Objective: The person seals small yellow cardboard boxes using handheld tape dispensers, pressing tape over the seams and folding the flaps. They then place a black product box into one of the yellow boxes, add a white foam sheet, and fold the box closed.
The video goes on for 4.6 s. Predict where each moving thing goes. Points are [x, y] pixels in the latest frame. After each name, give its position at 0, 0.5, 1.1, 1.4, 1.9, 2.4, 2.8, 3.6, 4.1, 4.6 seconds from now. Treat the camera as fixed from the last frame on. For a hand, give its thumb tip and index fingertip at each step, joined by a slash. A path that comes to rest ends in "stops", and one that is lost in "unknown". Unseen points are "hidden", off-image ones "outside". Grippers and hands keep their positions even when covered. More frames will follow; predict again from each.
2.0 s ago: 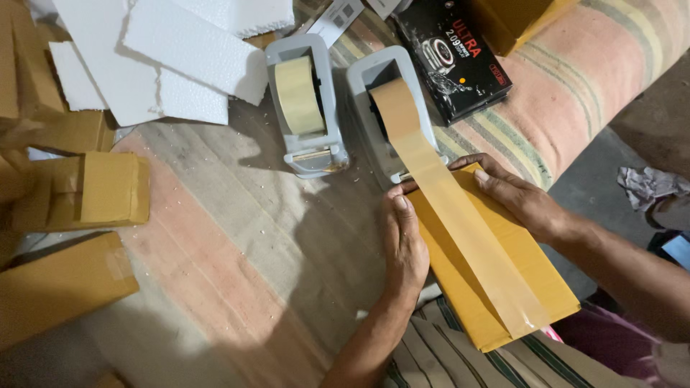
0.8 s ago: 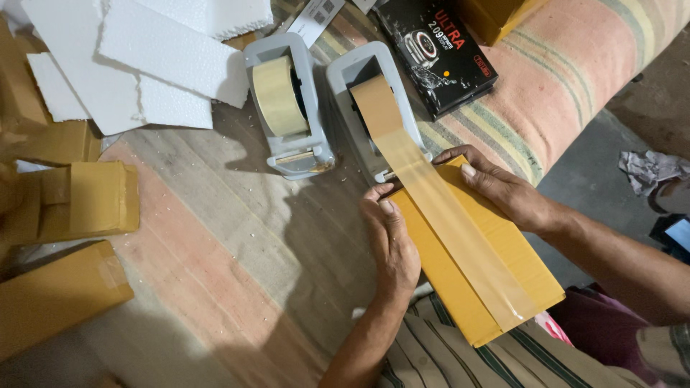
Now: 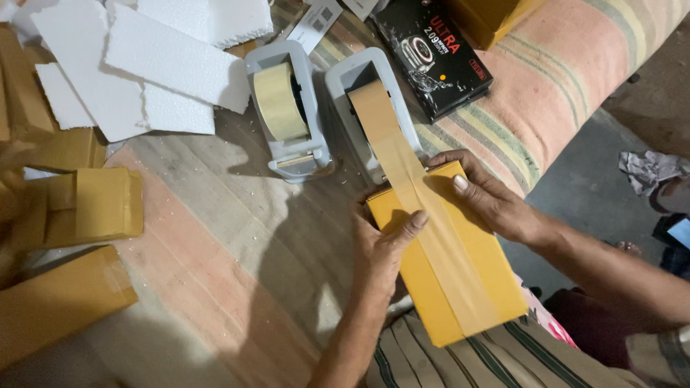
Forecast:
small yellow cardboard box: [447, 253] [421, 235] stops
left hand: [419, 212]/[381, 189] [407, 218]/[378, 189] [391, 216]/[373, 187] [392, 215]/[376, 185] [387, 213]/[375, 187] [383, 213]/[376, 187] stops
right hand: [458, 177]/[428, 168] [402, 316]/[420, 238] [400, 308]/[413, 229] [411, 341]/[418, 260] [407, 322]/[406, 259] [414, 295]/[409, 215] [388, 276]/[394, 194] [384, 259]/[418, 179] [417, 321]/[409, 258] [428, 319]/[405, 265]

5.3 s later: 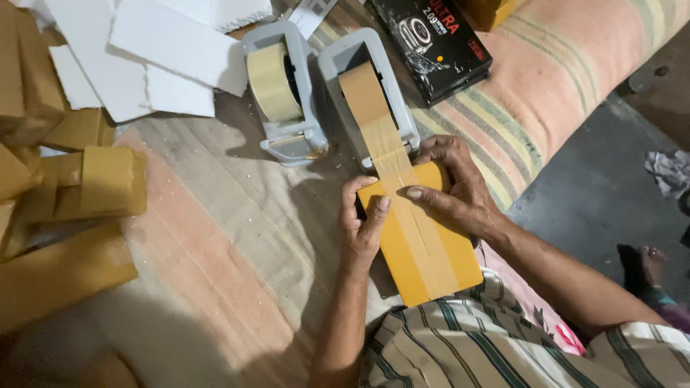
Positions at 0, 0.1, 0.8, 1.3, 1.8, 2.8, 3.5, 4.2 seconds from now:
small yellow cardboard box: [420, 234] [420, 235] [416, 233] [414, 231] [423, 250] [421, 259] [418, 267] [418, 264]
left hand: [384, 200]/[374, 182] [382, 199]/[373, 184] [383, 203]/[362, 183] [391, 197]/[380, 200] [376, 187]/[379, 189] [397, 174]/[400, 181] [395, 174]/[398, 187] [393, 173]/[396, 188]
right hand: [411, 196]/[419, 161] [410, 195]/[418, 164] [406, 207]/[435, 161] [419, 186]/[426, 164] [402, 221]/[420, 199] [406, 240]/[419, 202] [459, 296]/[415, 265] [451, 306]/[424, 277]

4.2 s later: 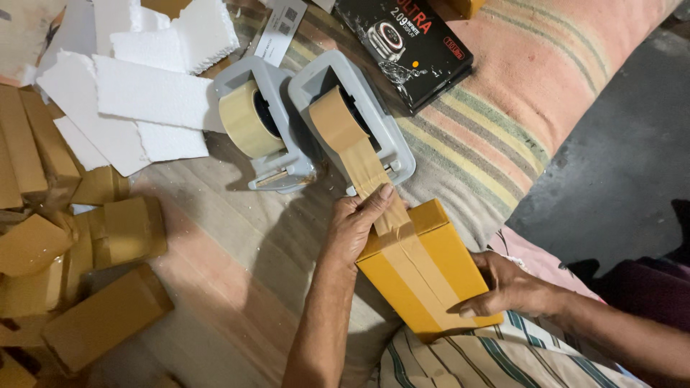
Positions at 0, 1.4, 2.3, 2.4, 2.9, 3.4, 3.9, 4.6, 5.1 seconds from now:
small yellow cardboard box: [429, 269] [430, 269] [399, 283] [403, 299] [402, 301] [407, 305] [405, 277] [330, 279] [334, 268]
left hand: [388, 188]/[395, 198] [389, 191]/[395, 194] [391, 285]/[385, 263] [398, 302]/[391, 278] [421, 329]/[416, 305] [433, 350]/[426, 327] [395, 304]/[354, 284] [352, 301]/[342, 282] [336, 303]/[334, 276]
right hand: [465, 312]/[438, 280] [453, 295]/[437, 263] [407, 266]/[377, 235] [428, 308]/[376, 244] [412, 357]/[426, 317] [434, 361]/[444, 314] [452, 317]/[443, 274] [351, 301]/[334, 233] [306, 296]/[284, 248]

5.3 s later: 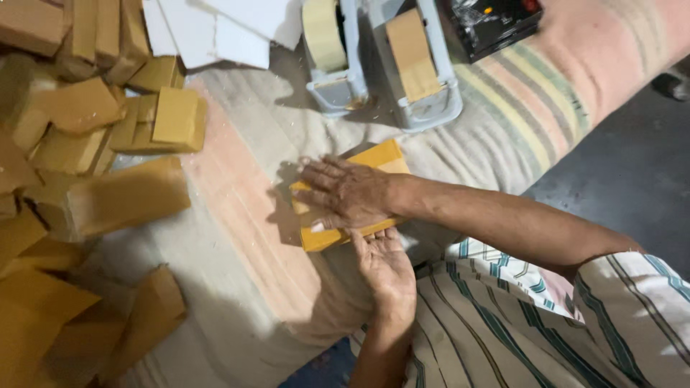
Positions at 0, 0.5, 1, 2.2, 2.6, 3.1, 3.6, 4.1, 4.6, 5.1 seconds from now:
small yellow cardboard box: [351, 195] [358, 196] [339, 187] [345, 184] [355, 183] [348, 183] [350, 192] [353, 186] stops
left hand: [350, 237]/[358, 216] [287, 228]/[271, 221] [303, 211]/[280, 199] [301, 206]/[287, 183] [298, 202]/[290, 176] [320, 153]/[316, 162] [306, 210]/[284, 197] [365, 177]/[372, 161] [434, 163]/[425, 122] [433, 162]/[432, 116]
right hand: [316, 225]/[291, 187] [417, 204]/[416, 158] [349, 215]/[349, 145] [366, 217]/[383, 147] [314, 247]/[307, 182] [330, 161]/[334, 144] [377, 178]/[385, 130] [456, 89]/[467, 63] [423, 88]/[444, 55] [432, 93]/[459, 56]

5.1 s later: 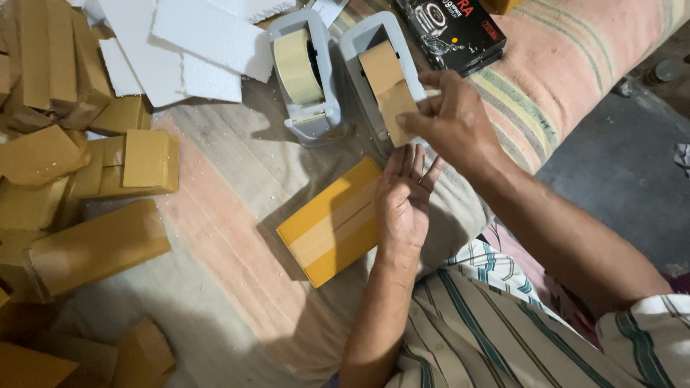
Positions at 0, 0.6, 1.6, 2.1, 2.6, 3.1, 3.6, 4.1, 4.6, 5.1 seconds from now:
small yellow cardboard box: [339, 220] [339, 220] [339, 220] [339, 220] [339, 220] [368, 244] stops
short piece of brown packing tape: [403, 124] [417, 162] [406, 168] [421, 183] [303, 208] [321, 268] [343, 249] [379, 217] [364, 223] [318, 206]
left hand: [416, 186]/[410, 140] [371, 165]/[405, 141] [413, 142]/[418, 152] [426, 158]/[424, 161] [291, 201]/[291, 189] [301, 289]/[301, 259] [316, 272]/[326, 242] [316, 268]/[319, 240] [350, 246]/[353, 242] [309, 225]/[304, 230]
right hand: [409, 121]/[431, 82] [424, 165]/[439, 135] [418, 175]/[424, 184] [426, 191]/[427, 195] [412, 269]/[396, 231] [384, 195]/[383, 188] [376, 244]/[374, 239] [419, 215]/[418, 209] [401, 214]/[401, 208] [339, 195]/[343, 185]

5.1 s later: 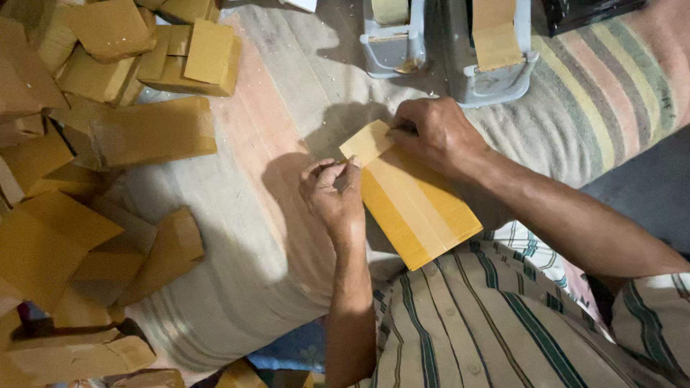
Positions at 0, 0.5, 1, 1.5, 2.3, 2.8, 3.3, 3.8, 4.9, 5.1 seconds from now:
small yellow cardboard box: [408, 194] [408, 194] [408, 192] [406, 181] [426, 196] [411, 181] [419, 200] [426, 207] [405, 180] [406, 182]
short piece of brown packing tape: [369, 143] [372, 147] [373, 144] [381, 148] [408, 164] [408, 193] [423, 208] [423, 221] [403, 193] [403, 195]
left hand: [354, 161]/[347, 166] [361, 164]/[353, 173] [363, 163]/[329, 168] [391, 173]/[347, 147] [384, 167]/[382, 165] [390, 208]/[376, 212] [395, 216]/[357, 187] [379, 234]/[367, 201] [356, 227]/[349, 178] [366, 236]/[349, 180]
right hand: [394, 135]/[401, 127] [397, 140]/[400, 131] [395, 137]/[409, 114] [414, 166]/[416, 106] [439, 156]/[447, 152] [443, 186]/[450, 180] [432, 197]/[457, 162] [497, 174]/[497, 149] [431, 189]/[445, 122] [459, 179]/[446, 125]

